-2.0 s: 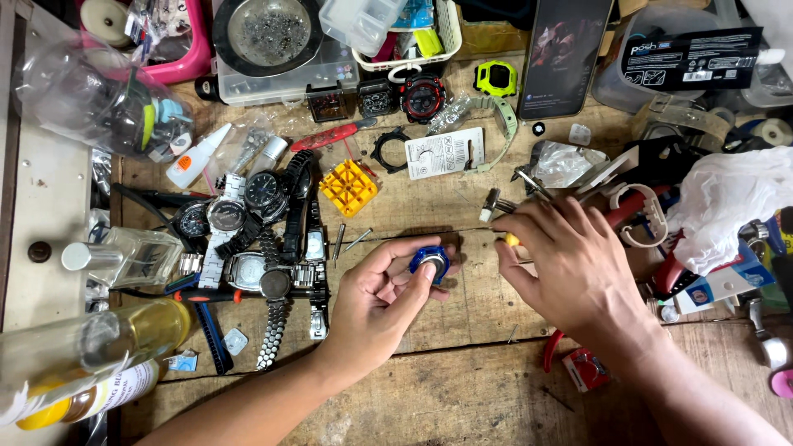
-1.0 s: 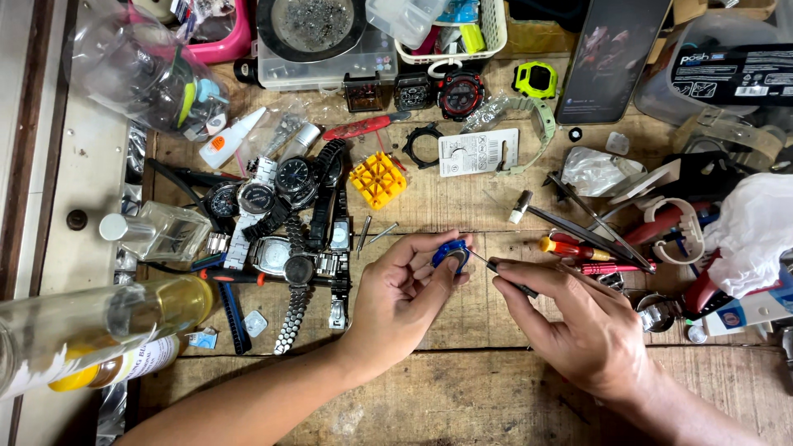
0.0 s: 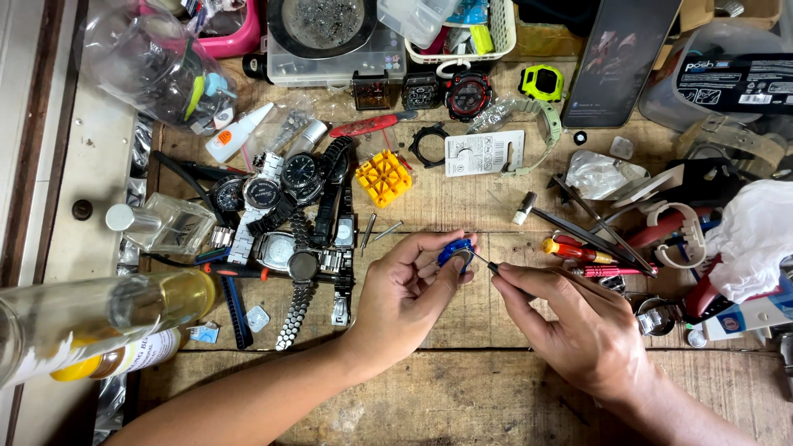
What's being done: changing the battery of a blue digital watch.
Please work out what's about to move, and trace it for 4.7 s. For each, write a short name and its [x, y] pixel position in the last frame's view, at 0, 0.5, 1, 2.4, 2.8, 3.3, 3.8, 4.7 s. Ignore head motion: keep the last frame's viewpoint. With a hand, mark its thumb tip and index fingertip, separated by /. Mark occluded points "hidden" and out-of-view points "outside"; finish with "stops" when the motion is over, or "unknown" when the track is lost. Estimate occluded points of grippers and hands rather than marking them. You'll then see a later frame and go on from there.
small black precision screwdriver: [502, 273] [506, 270] [501, 274] [506, 281] [548, 268] hidden hidden hidden
right hand: [496, 281]/[506, 271] [503, 282]/[514, 263] [492, 285]/[508, 273] [498, 289]/[512, 270] [540, 274]/[545, 261] [529, 280]/[532, 265] [517, 279]/[513, 267] [526, 281]/[514, 273]

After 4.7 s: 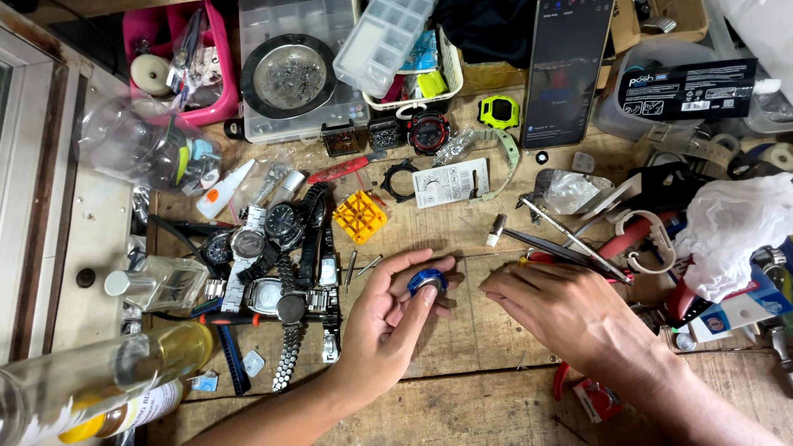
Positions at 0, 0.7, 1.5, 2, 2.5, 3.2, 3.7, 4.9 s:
blue digital watch case: [428, 282] [441, 287] [442, 261] [455, 275] [454, 276] [455, 273] [460, 274] [462, 276]
small black precision screwdriver: hidden hidden [532, 287] [528, 292] [530, 288] [516, 289] [514, 288] [524, 290]
left hand: [430, 294]/[433, 256] [445, 299]/[440, 274] [451, 267]/[440, 249] [464, 292]/[454, 273] [462, 291]/[452, 274] [465, 289]/[453, 275] [471, 292]/[459, 280] [473, 299]/[461, 282]
right hand: [500, 301]/[488, 294] [500, 301]/[498, 286] [500, 283]/[500, 268] [494, 289]/[493, 272] [494, 283]/[496, 270] [482, 280]/[484, 270] [488, 284]/[485, 267] [490, 281]/[494, 268]

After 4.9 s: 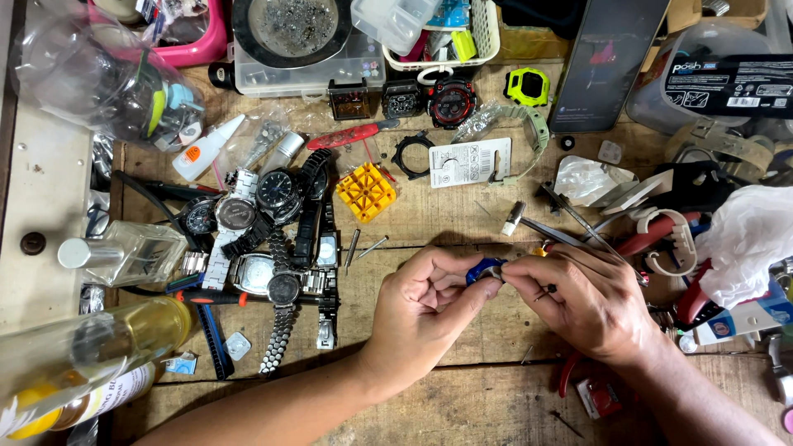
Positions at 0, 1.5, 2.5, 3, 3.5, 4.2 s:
small black precision screwdriver: [549, 289] [570, 280] [531, 289] [523, 287] [524, 286] [522, 262]
left hand: [495, 295]/[484, 277] [497, 309]/[492, 282] [483, 287]/[462, 270] [484, 288]/[467, 272] [482, 292]/[467, 279] [492, 295]/[472, 284]
right hand: [510, 275]/[518, 262] [513, 290]/[512, 263] [519, 303]/[520, 276] [513, 300]/[513, 274] [515, 303]/[514, 278] [520, 291]/[514, 279]

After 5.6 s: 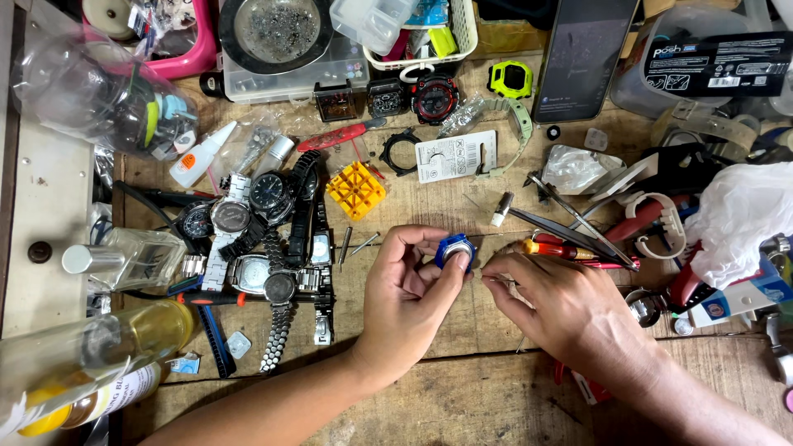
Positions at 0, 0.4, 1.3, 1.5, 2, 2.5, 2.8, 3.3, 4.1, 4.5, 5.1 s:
blue digital watch case: [455, 251] [458, 254] [469, 266] [468, 266] [471, 266] [473, 271] [473, 274] [462, 263] [453, 260] stops
small black precision screwdriver: hidden [529, 274] [540, 271] [539, 270] [540, 264] [543, 261] [540, 264] [539, 252] [511, 272] stops
left hand: [466, 267]/[454, 242] [468, 271]/[455, 246] [483, 285]/[472, 260] [483, 287]/[472, 259] [482, 287]/[471, 264] [483, 288]/[476, 268] [482, 291]/[474, 275] [476, 283]/[458, 269] [465, 273]/[442, 269] stops
right hand: [492, 279]/[491, 277] [505, 277]/[507, 265] [507, 272]/[502, 253] [506, 273]/[501, 251] [505, 273]/[502, 253] [501, 274]/[495, 255] [497, 274]/[492, 257] [507, 260]/[507, 233] [512, 295]/[512, 263] [510, 293]/[510, 263] [511, 295]/[508, 268]

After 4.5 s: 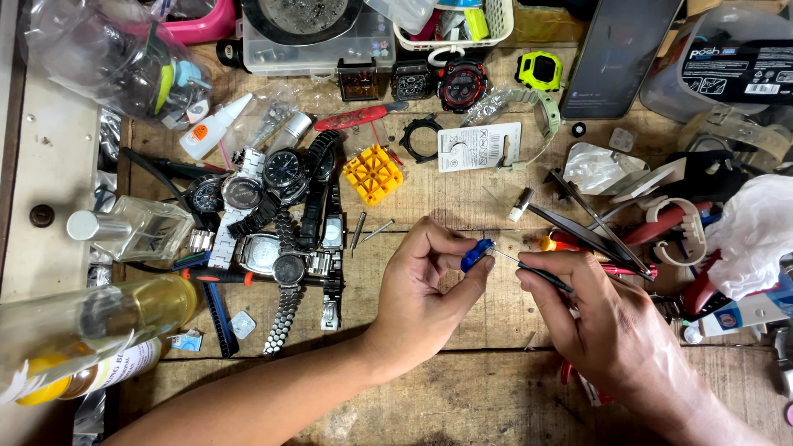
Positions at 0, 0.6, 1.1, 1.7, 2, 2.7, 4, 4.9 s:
blue digital watch case: [477, 254] [477, 255] [478, 257] [477, 255] [480, 258] [485, 265] [497, 272] [474, 233]
left hand: [487, 267]/[466, 261] [487, 268]/[469, 260] [489, 267]/[472, 258] [489, 265]/[469, 261] [492, 267]/[472, 263] [496, 272]/[483, 271] [500, 286]/[485, 287] [478, 251]/[463, 194]
right hand: [530, 290]/[533, 260] [533, 292]/[532, 265] [527, 289]/[542, 262] [526, 286]/[541, 261] [525, 278]/[531, 263] [510, 293]/[532, 263] [530, 279]/[538, 302] [525, 285]/[528, 261]

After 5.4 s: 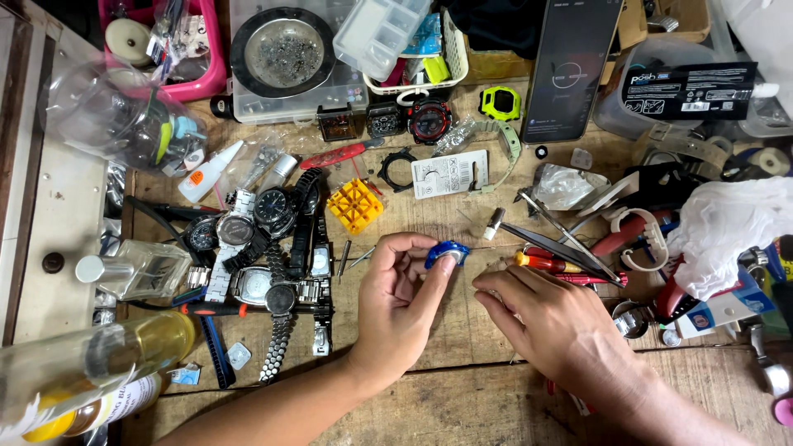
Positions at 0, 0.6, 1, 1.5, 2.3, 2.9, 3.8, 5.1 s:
blue digital watch case: [446, 255] [449, 257] [452, 257] [451, 255] [454, 259] [464, 264] [466, 265] [466, 271]
small black precision screwdriver: hidden hidden hidden [505, 299] [511, 303] [537, 279] [541, 274] [535, 278]
left hand: [451, 265]/[445, 250] [454, 268]/[452, 248] [456, 271]/[454, 249] [454, 270]/[454, 239] [460, 272]/[458, 245] [467, 284]/[463, 252] [470, 286]/[468, 257] [477, 291]/[480, 259]
right hand: [482, 301]/[480, 288] [481, 301]/[480, 288] [483, 296]/[483, 288] [475, 299]/[474, 286] [488, 304]/[485, 293] [499, 275]/[492, 263] [491, 273]/[493, 253] [489, 276]/[489, 250]

